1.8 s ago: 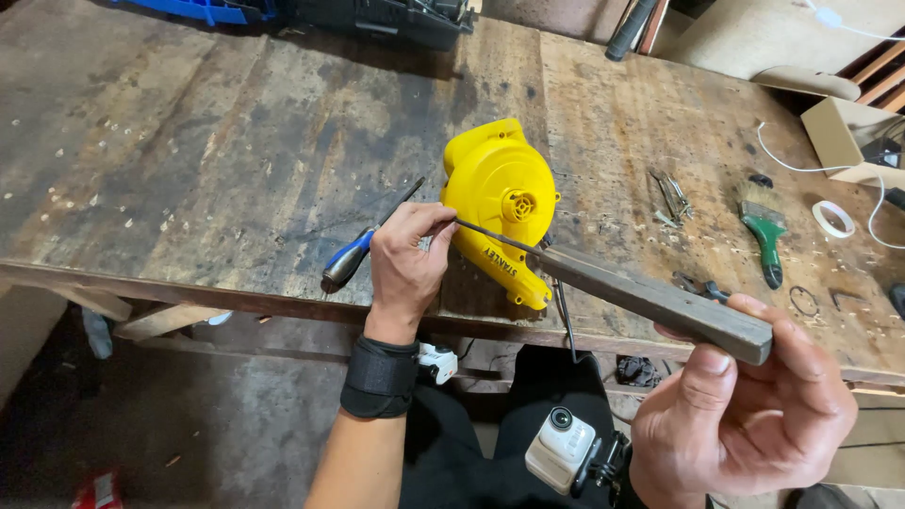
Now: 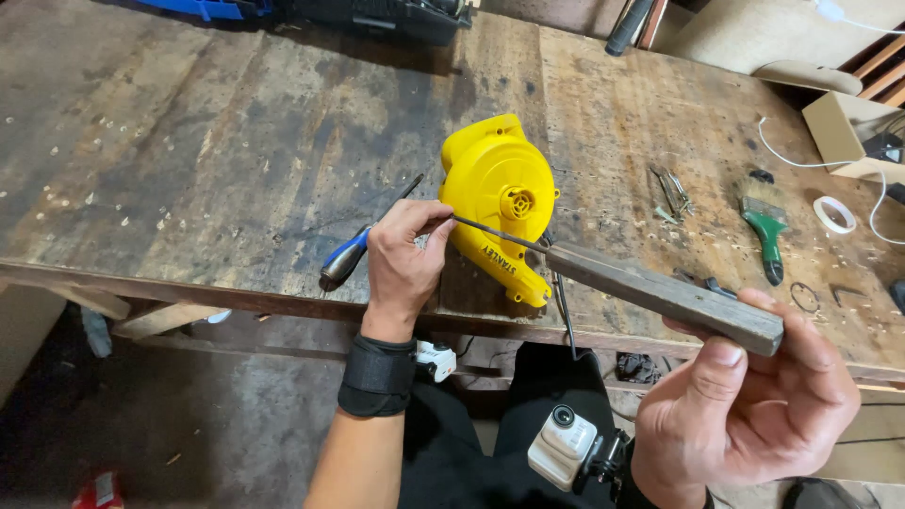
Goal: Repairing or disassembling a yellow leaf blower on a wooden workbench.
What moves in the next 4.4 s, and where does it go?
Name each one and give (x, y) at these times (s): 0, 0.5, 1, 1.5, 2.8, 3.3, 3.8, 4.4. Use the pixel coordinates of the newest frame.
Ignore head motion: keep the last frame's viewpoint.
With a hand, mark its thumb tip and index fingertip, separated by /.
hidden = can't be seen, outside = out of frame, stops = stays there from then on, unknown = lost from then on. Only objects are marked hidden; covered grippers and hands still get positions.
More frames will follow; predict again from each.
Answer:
long screwdriver with gray-brown square handle: (645, 291) (639, 287) (637, 271) (632, 281) (634, 278) (625, 282) (607, 272) (591, 257)
right hand: (726, 339)/(785, 330) (724, 332)/(779, 320) (715, 303)/(774, 292) (710, 333)/(772, 321) (728, 316)/(759, 310) (708, 317)/(743, 320) (690, 314)/(741, 288) (659, 296)/(704, 265)

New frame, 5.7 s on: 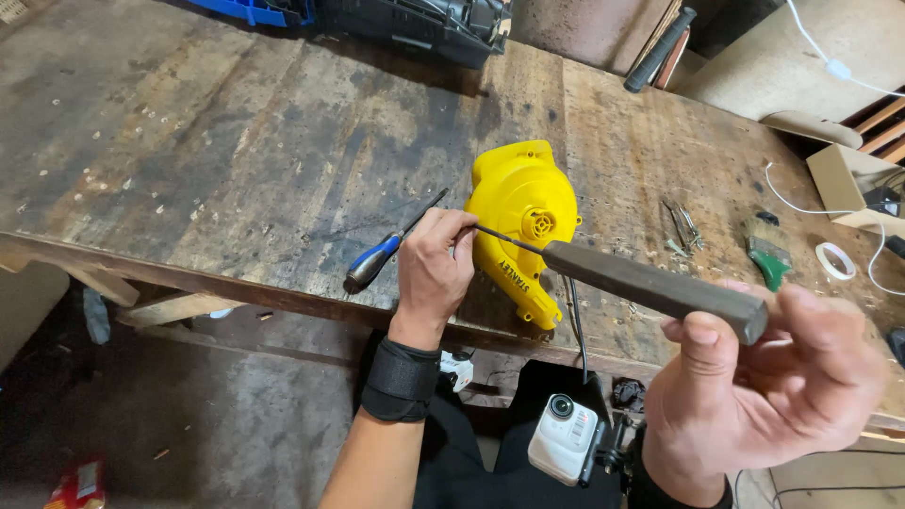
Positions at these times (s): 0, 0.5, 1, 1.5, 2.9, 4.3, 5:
right hand: (702, 317)/(759, 298) (698, 314)/(764, 324) (700, 332)/(780, 332) (685, 330)/(768, 340) (674, 321)/(767, 333) (664, 325)/(756, 325) (638, 319)/(748, 335)

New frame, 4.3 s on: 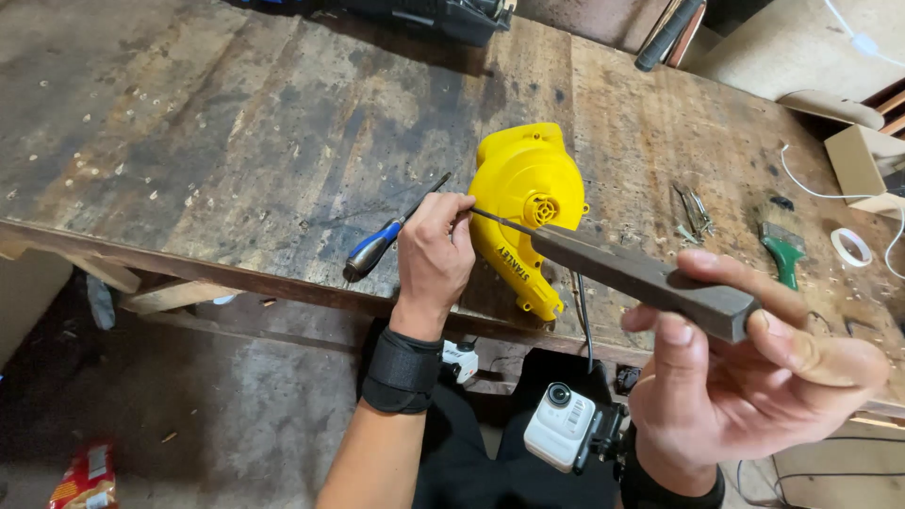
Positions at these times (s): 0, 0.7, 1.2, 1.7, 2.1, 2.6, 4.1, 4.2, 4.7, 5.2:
right hand: (673, 318)/(774, 319) (646, 311)/(764, 329) (653, 303)/(772, 323) (699, 305)/(766, 328) (681, 308)/(769, 323) (689, 306)/(781, 317) (665, 313)/(773, 336) (661, 313)/(763, 337) (654, 305)/(765, 324) (666, 291)/(761, 321)

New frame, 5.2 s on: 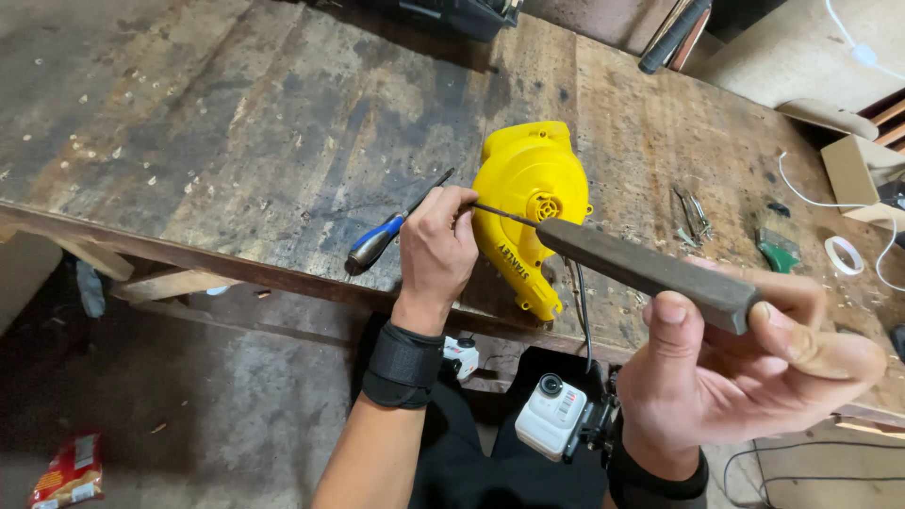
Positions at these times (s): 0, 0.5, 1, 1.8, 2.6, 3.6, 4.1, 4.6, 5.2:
long screwdriver with gray-brown square handle: (625, 264) (622, 270) (622, 268) (623, 269) (608, 277) (645, 273) (646, 282) (655, 291) (636, 281)
left hand: (466, 209)/(471, 192) (465, 208)/(470, 194) (465, 207)/(470, 194) (464, 208)/(469, 194) (465, 208)/(469, 195) (481, 216)/(482, 202) stops
right hand: (679, 290)/(775, 322) (657, 308)/(751, 331) (671, 308)/(755, 323) (672, 301)/(768, 322) (667, 328)/(744, 328) (704, 321)/(794, 337) (705, 326)/(790, 349) (696, 309)/(794, 354) (700, 338)/(770, 332)

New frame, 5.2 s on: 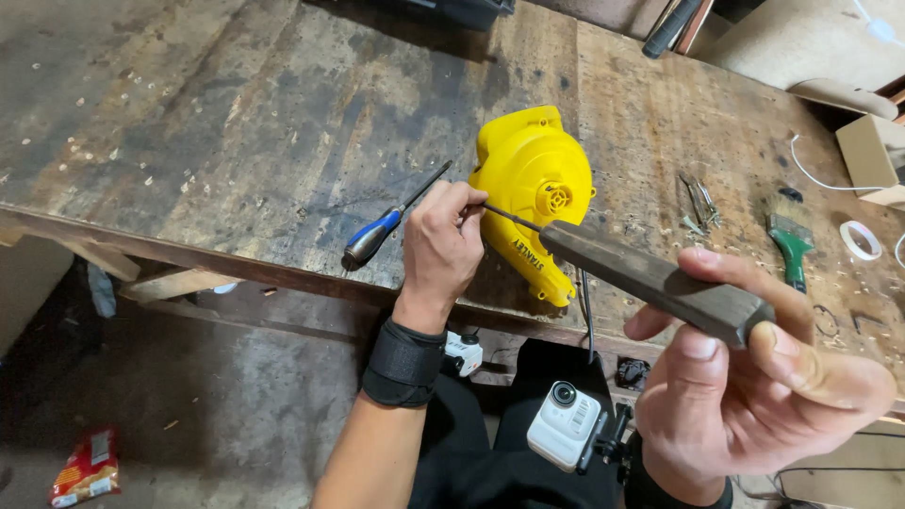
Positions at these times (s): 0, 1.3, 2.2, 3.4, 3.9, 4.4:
long screwdriver with gray-brown square handle: (631, 273) (624, 290) (706, 350) (682, 348) (667, 339) (661, 346)
yellow Stanley leaf blower: (534, 184) (540, 192) (564, 199) stops
left hand: (474, 205)/(478, 197) (481, 227)/(474, 211) (503, 246)/(509, 232) stops
right hand: (693, 332)/(767, 326) (685, 326)/(764, 353) (782, 417)/(849, 445) (783, 423)/(846, 435) (787, 436)/(831, 424) (750, 433)/(812, 440)

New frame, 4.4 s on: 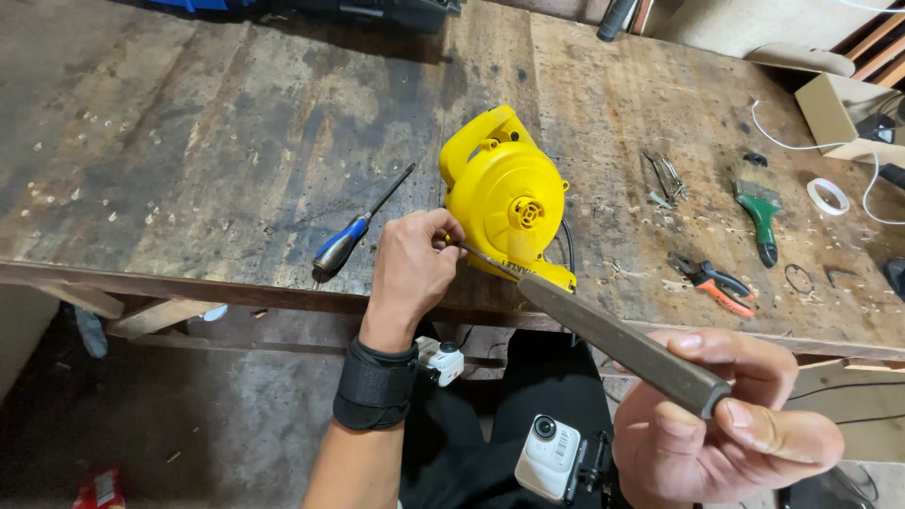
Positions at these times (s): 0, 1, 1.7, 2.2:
right hand: (677, 409)/(737, 409) (699, 428)/(721, 418) (671, 411)/(718, 415) (677, 389)/(746, 407)

